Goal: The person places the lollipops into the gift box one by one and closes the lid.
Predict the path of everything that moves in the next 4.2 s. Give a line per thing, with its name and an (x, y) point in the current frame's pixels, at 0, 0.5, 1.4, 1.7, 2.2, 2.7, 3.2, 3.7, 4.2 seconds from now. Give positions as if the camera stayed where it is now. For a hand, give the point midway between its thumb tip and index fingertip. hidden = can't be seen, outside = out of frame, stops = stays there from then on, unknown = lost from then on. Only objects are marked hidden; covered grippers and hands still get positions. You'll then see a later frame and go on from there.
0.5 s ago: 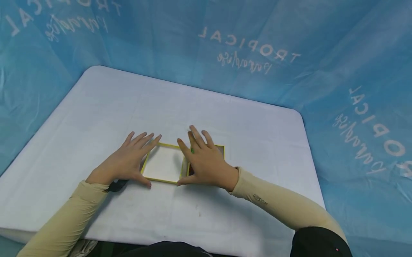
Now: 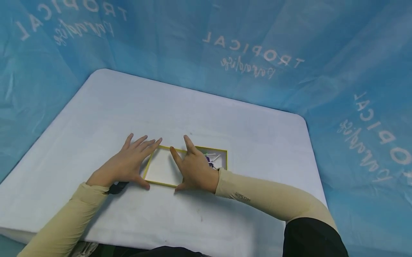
yellow gift box lid: (165, 167) (165, 167) (177, 145) (192, 148) (202, 151) (209, 155) (214, 157) (212, 161) (211, 163)
left hand: (156, 165) (156, 164) (163, 143) (167, 148) (179, 152) (189, 152) (197, 155) (197, 161) (197, 164)
right hand: (173, 170) (172, 169) (195, 133) (207, 134) (224, 139) (232, 160) (230, 160) (225, 164) (224, 166)

